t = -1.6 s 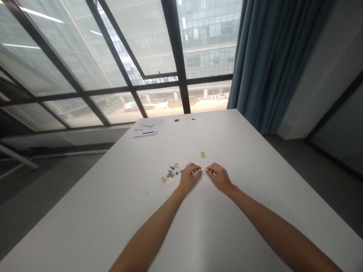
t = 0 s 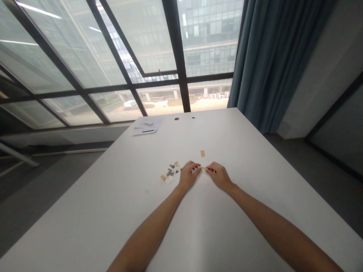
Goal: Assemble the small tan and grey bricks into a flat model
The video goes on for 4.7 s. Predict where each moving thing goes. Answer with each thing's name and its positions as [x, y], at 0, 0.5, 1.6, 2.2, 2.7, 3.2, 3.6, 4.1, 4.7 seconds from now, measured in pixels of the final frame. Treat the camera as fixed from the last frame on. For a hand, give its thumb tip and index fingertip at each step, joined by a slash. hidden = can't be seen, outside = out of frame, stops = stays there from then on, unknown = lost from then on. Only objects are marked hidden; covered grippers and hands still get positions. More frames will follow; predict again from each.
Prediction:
right hand: [207, 170]/[205, 171] [206, 171]/[205, 172] [205, 173]/[206, 174] [204, 174]/[206, 175] [204, 174]/[206, 175] [205, 174]/[204, 175] [204, 177]/[201, 168] stops

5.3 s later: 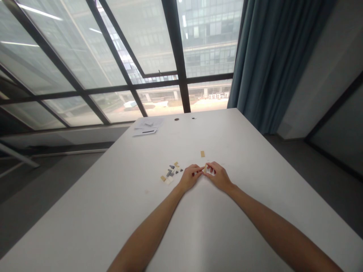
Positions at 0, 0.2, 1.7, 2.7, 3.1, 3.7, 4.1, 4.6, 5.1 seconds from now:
right hand: [205, 173]/[205, 166] [205, 173]/[206, 166] [208, 168]/[210, 169] [208, 169]/[207, 170] [207, 170]/[206, 171] [205, 172]/[205, 173] [204, 174]/[203, 170] [203, 176]/[202, 165] [203, 175]/[203, 166]

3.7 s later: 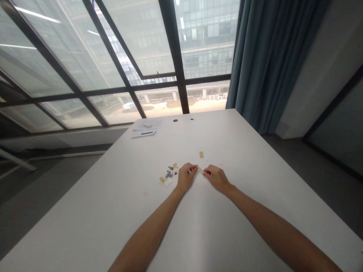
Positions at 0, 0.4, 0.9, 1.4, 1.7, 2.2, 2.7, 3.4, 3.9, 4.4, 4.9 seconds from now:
left hand: [197, 168]/[198, 167] [198, 168]/[199, 167] [199, 170]/[201, 167] [201, 172]/[203, 166] [202, 173]/[205, 167] [202, 173]/[205, 169] [202, 173]/[205, 169] [201, 171]/[202, 170] [200, 170]/[200, 170] [197, 168]/[198, 167] [197, 167]/[199, 166]
right hand: [204, 173]/[204, 174] [203, 175]/[202, 171] [202, 177]/[201, 166] [202, 176]/[202, 167] [203, 175]/[204, 166] [204, 172]/[207, 167] [205, 170]/[208, 169] [206, 169]/[208, 169] [208, 168]/[208, 169] [207, 170]/[206, 172] [205, 173]/[205, 174]

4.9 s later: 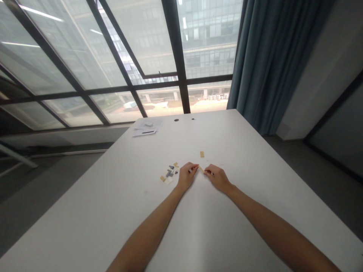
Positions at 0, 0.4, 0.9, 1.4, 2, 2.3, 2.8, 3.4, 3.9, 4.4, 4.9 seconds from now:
narrow tan brick: [201, 170] [201, 171] [202, 173] [202, 174] [208, 153] [206, 154] stops
left hand: [198, 167]/[199, 166] [198, 168]/[201, 167] [199, 169]/[200, 169] [199, 169]/[201, 170] [199, 158]/[197, 155] [201, 158]/[199, 154] stops
right hand: [205, 173]/[205, 174] [203, 176]/[200, 169] [203, 179]/[200, 169] [203, 179]/[200, 170] [209, 157]/[209, 151] [207, 157]/[206, 151] stops

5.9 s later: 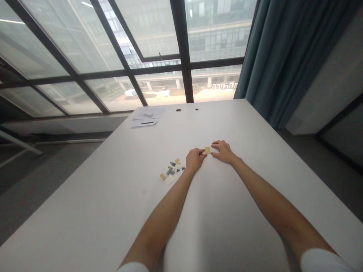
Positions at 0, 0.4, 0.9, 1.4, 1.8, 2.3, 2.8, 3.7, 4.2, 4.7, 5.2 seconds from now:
left hand: [206, 154]/[205, 150] [206, 154]/[204, 151] [206, 154]/[205, 151] [206, 154]/[205, 151] [202, 150]/[203, 149] [207, 153]/[205, 144] [204, 186]/[203, 172] [203, 189]/[203, 176] [202, 192]/[203, 178] [202, 192]/[203, 178] [165, 166]/[164, 166]
right hand: [212, 152]/[210, 147] [215, 150]/[210, 147] [214, 149]/[211, 150] [214, 149]/[210, 150] [216, 146]/[212, 147] [224, 149]/[219, 143] [216, 180]/[211, 171] [214, 184]/[211, 174] stops

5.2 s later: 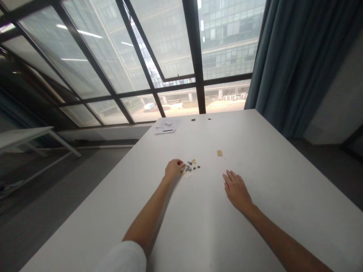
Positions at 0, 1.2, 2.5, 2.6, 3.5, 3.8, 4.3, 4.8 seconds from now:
cream flat brick: hidden [183, 161] [223, 165] stops
left hand: [184, 165]/[182, 165] [185, 161]/[184, 159] [222, 168]/[223, 163] stops
right hand: [227, 183]/[223, 175] [227, 183]/[222, 175] [226, 168]/[223, 164] stops

